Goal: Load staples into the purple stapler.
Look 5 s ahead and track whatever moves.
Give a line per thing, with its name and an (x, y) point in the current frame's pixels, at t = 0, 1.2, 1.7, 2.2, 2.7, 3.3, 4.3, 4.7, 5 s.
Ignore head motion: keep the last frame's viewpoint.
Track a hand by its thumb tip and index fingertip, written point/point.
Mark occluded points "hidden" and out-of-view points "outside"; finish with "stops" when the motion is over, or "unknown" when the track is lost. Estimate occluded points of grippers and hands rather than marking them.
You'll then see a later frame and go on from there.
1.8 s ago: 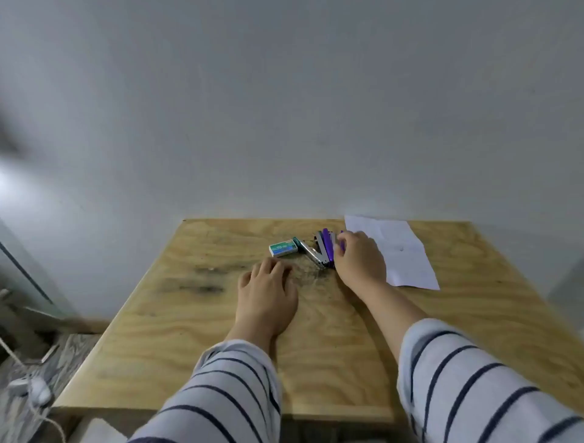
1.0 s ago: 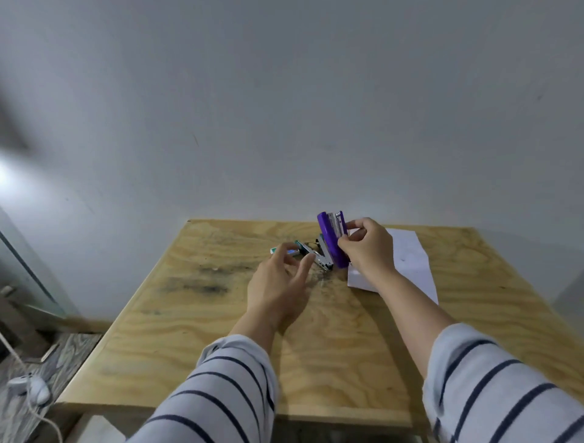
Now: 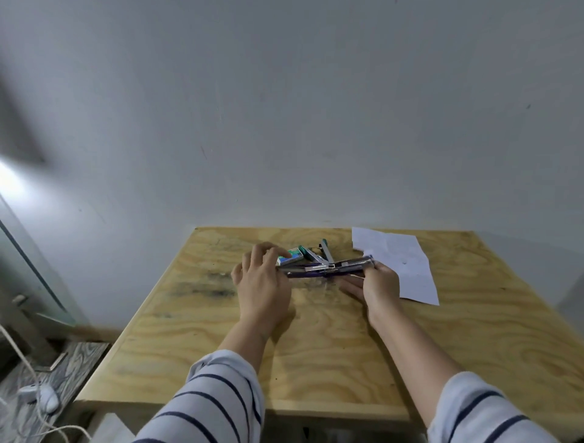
purple stapler: (324, 269) (326, 288) (330, 290) (326, 292) (325, 291) (325, 291) (330, 300) (320, 298) (320, 298)
short strip of staples: hidden hidden hidden hidden hidden hidden (358, 262) (350, 277) hidden
left hand: (277, 277)/(288, 257) (320, 288)/(314, 288) (324, 286)/(316, 279) (319, 286)/(315, 280) (319, 286)/(314, 280) (321, 286)/(318, 280) (328, 296)/(325, 287) (307, 259)/(307, 260) (301, 254)/(287, 242)
right hand: (367, 266)/(353, 262) (342, 267)/(334, 261) (348, 281)/(345, 285) (334, 275)/(344, 289) (338, 277)/(343, 291) (340, 278)/(340, 295) (362, 256)/(360, 271) (352, 272)/(361, 274) (343, 250)/(341, 256)

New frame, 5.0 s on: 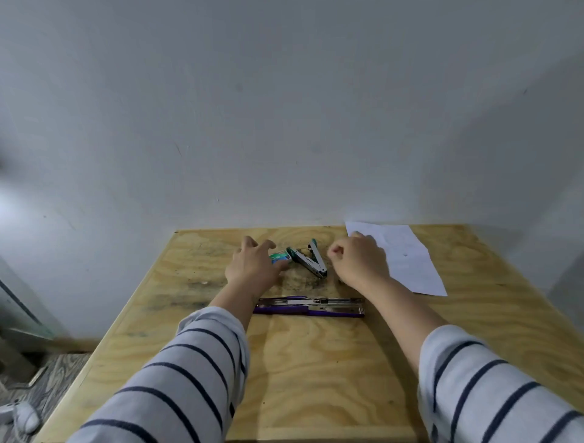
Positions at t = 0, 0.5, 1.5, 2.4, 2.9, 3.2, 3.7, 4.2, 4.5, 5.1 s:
silver stapler with green tips: (310, 260) (324, 245) (329, 248) stops
green and blue staple box: (280, 258) (281, 261) (285, 267) (289, 266) (285, 265) stops
short strip of staples: hidden hidden hidden (310, 253) (332, 251) (336, 266) (326, 303) (326, 301) (325, 303) hidden
left hand: (288, 257)/(273, 244) (277, 266)/(274, 254) (280, 270)/(281, 257) (281, 269)/(281, 256) (319, 270)/(318, 264) (326, 300)/(322, 290) (323, 306)/(320, 295) stops
right hand: (334, 251)/(332, 257) (334, 245)/(334, 245) (300, 258)/(294, 261) (315, 254)/(311, 253) (340, 251)/(330, 250) (341, 267)/(336, 260) (334, 304)/(327, 297) (332, 300)/(326, 292) (331, 300)/(324, 290) (340, 307)/(336, 298)

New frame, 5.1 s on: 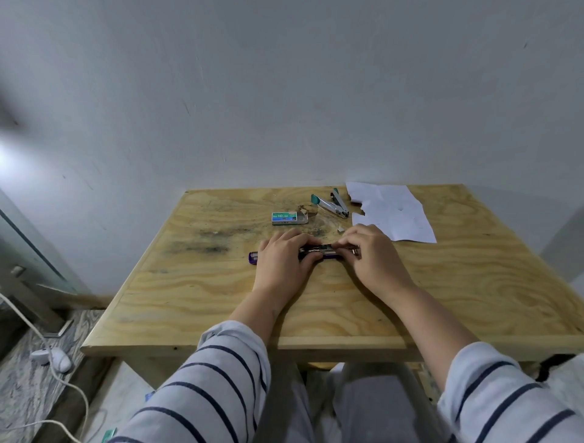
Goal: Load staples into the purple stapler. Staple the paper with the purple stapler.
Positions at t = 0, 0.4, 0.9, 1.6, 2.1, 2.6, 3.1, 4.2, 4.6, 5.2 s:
purple stapler: (315, 252) (312, 252) (316, 243) (370, 207) (401, 220) (405, 218) (415, 205) (352, 204) (345, 202) (342, 206)
white paper: (392, 212) (392, 212) (392, 212) (392, 212) (392, 212) (388, 205) (398, 162) (318, 146) (318, 145) (313, 150)
left hand: (320, 247)/(319, 238) (306, 256)/(293, 235) (307, 238)/(298, 224) (375, 210)/(368, 199) (355, 195)/(354, 184) (383, 188)/(373, 192) (363, 146)/(366, 156) (298, 166)/(294, 157) (298, 164)/(293, 154) (314, 187)/(289, 162)
right hand: (338, 250)/(335, 243) (353, 245)/(349, 242) (350, 228)/(343, 230) (375, 192)/(372, 206) (409, 194)/(415, 220) (415, 192)/(411, 214) (421, 172)/(411, 183) (347, 181)/(334, 203) (341, 183)/(326, 197) (335, 188)/(323, 202)

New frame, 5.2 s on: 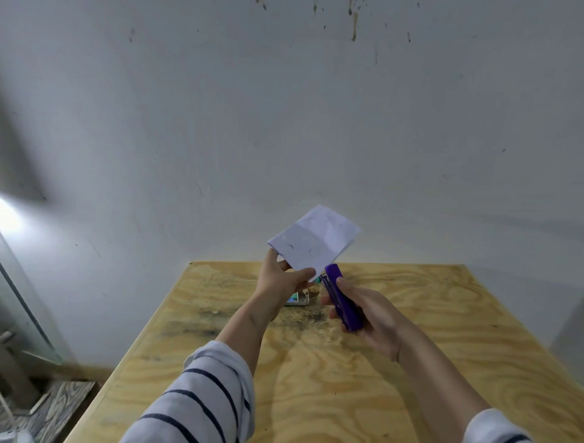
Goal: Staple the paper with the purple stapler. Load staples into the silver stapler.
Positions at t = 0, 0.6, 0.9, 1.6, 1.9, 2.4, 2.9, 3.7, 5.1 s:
purple stapler: (342, 298) (338, 292) (337, 293) (338, 292) (337, 291) (338, 295) (335, 292) (366, 283) (364, 287)
silver stapler with green tips: (318, 280) (318, 280) (318, 280) (318, 280) (318, 280) (318, 280) (318, 280) (318, 280) (328, 266)
white paper: (315, 240) (314, 239) (325, 243) (340, 259) (341, 257) (335, 255) (334, 255) (253, 270) (253, 279)
left hand: (315, 273)/(292, 246) (312, 271)/(292, 246) (317, 277)/(299, 251) (325, 283)/(312, 261) (325, 287)/(312, 266) (327, 260)/(322, 275) (316, 261)/(316, 270) (242, 279)/(229, 269) (312, 265)/(314, 267)
right hand: (336, 279)/(324, 289) (336, 283)/(325, 288) (335, 283)/(323, 289) (335, 280)/(324, 290) (332, 280)/(322, 289) (332, 284)/(326, 294) (326, 285)/(325, 294) (363, 286)/(374, 292) (339, 272)/(335, 268)

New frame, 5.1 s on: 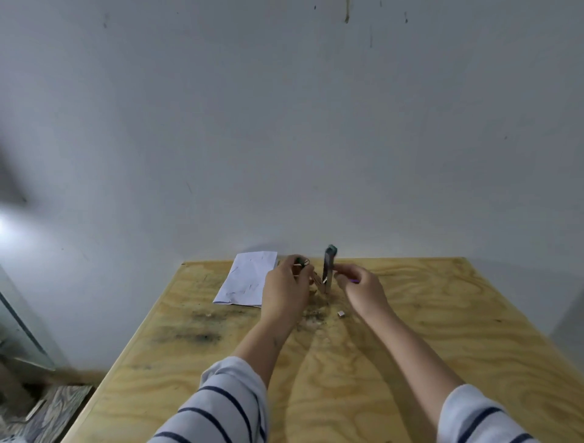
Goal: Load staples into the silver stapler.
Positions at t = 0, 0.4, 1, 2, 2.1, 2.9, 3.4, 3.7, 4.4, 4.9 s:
silver stapler with green tips: (323, 269) (317, 289) (281, 327) (322, 303) (322, 304) (324, 310) (330, 311) (324, 314) (318, 318) (308, 327)
left hand: (307, 264)/(310, 266) (288, 270)/(287, 262) (289, 273)/(295, 280) (319, 298)/(322, 316) (317, 301)/(326, 304) (320, 301)/(317, 310) (330, 306)/(326, 325) (318, 312)/(327, 326) (308, 322)/(298, 327) (307, 332)/(298, 325)
right hand: (336, 270)/(332, 265) (351, 274)/(341, 277) (318, 286)/(313, 289) (326, 291)/(326, 299) (330, 292)/(330, 300) (332, 305)/(329, 309) (336, 304)/(333, 310) (336, 303)/(333, 308) (343, 305)/(341, 303) (328, 305)/(326, 309)

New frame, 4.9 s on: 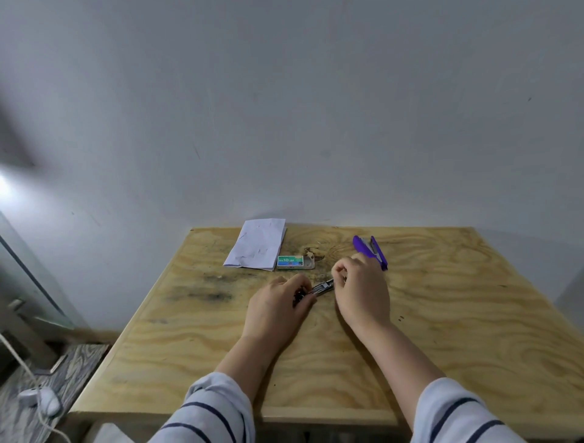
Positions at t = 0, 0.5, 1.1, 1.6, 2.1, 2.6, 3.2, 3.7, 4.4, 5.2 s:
short strip of staples: hidden hidden (335, 266) (349, 269) hidden hidden hidden hidden hidden hidden
short strip of staples: hidden hidden hidden hidden hidden hidden (315, 258) (321, 261) (318, 286) (315, 291)
right hand: (337, 268)/(335, 272) (332, 273)/(338, 272) (333, 261)/(337, 272) (355, 256)/(364, 264) (309, 254)/(308, 259) (306, 258)/(302, 258) (319, 257)/(319, 261) (323, 261)/(322, 260) (319, 288)/(315, 280) (315, 296)/(316, 283)

